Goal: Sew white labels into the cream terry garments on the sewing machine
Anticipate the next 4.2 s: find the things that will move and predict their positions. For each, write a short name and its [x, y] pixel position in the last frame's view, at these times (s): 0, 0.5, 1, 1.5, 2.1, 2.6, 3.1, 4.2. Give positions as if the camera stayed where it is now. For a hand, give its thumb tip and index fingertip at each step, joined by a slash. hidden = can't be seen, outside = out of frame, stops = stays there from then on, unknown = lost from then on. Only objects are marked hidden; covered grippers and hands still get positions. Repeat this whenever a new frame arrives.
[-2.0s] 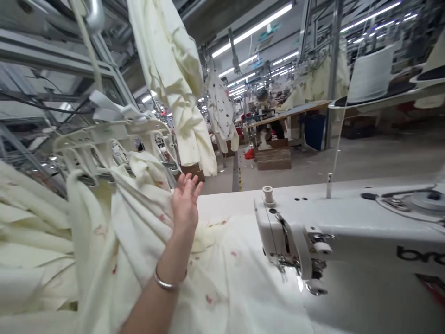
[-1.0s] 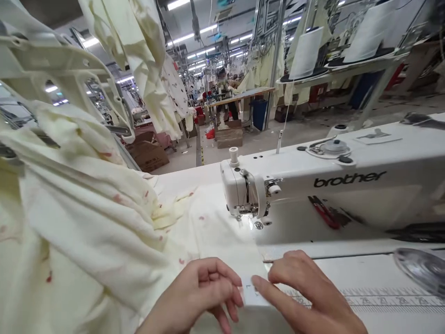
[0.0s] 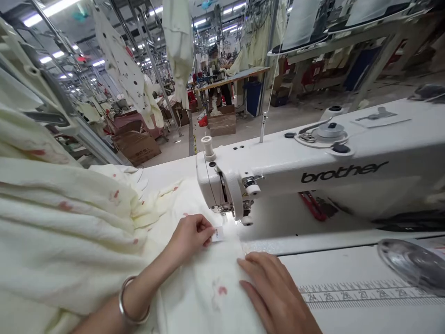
cream terry garment with pink print: [129, 243] [141, 234] [142, 232] [139, 232] [139, 234] [140, 232] [140, 231] [139, 227]
small white label: [218, 234] [230, 236] [230, 236] [231, 235] [231, 236] [231, 235] [227, 220] [227, 219]
left hand: [215, 230]/[211, 236] [225, 230]/[221, 238] [224, 231]/[220, 239] [224, 257]/[233, 238] [222, 269]/[232, 244] [221, 269]/[232, 243] [214, 255]/[225, 232] [212, 239]/[221, 224]
right hand: [251, 279]/[240, 265] [246, 260]/[237, 239] [246, 258]/[236, 239] [246, 259]/[236, 240] [247, 260]/[236, 241] [249, 254]/[238, 236] [249, 223]/[233, 219] [255, 240]/[230, 226]

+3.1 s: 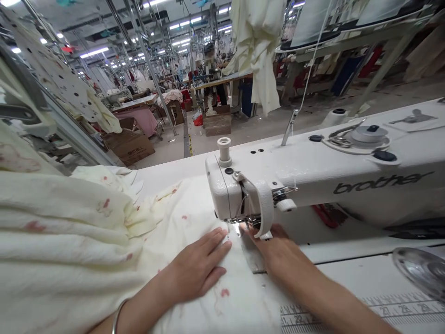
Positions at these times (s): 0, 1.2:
left hand: [222, 269]/[233, 244] [219, 251]/[227, 233]
right hand: [259, 232]/[240, 227] [267, 252]/[237, 235]

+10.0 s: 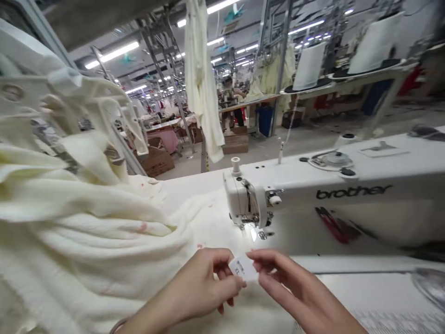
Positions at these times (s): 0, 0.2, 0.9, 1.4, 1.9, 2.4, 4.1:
cream terry garment with pink print: [122, 250] [122, 250] [162, 242] [173, 241] [175, 240] [174, 239] [171, 239]
small white label: [244, 268] [241, 271] [242, 250] [251, 246] [250, 244] [252, 245] [248, 236]
left hand: [245, 283]/[240, 287] [245, 274]/[237, 275] [239, 244]/[238, 247] [247, 241]/[244, 246] [246, 242]/[244, 247] [242, 263]/[253, 250] [239, 268]/[248, 247]

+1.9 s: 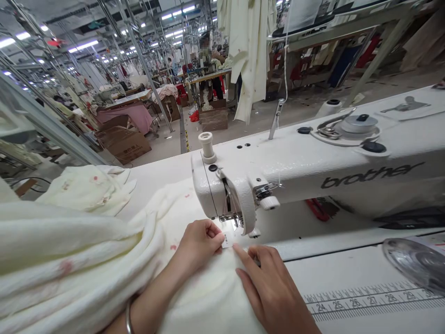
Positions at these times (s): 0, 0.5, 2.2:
small white label: [228, 239] [230, 241] [226, 228]
left hand: [223, 236]/[221, 243] [218, 267]/[231, 247] [216, 268]/[225, 242]
right hand: [244, 267]/[235, 245] [245, 267]/[235, 246] [247, 237]/[227, 225]

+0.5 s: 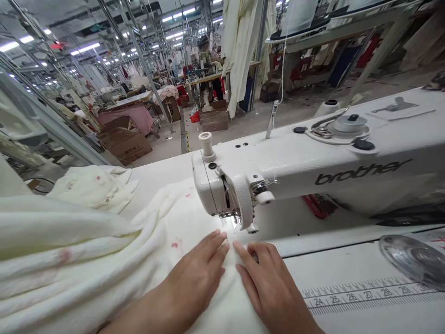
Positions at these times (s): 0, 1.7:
small white label: [230, 238] [225, 226]
right hand: [244, 263]/[234, 243] [246, 234]/[227, 223]

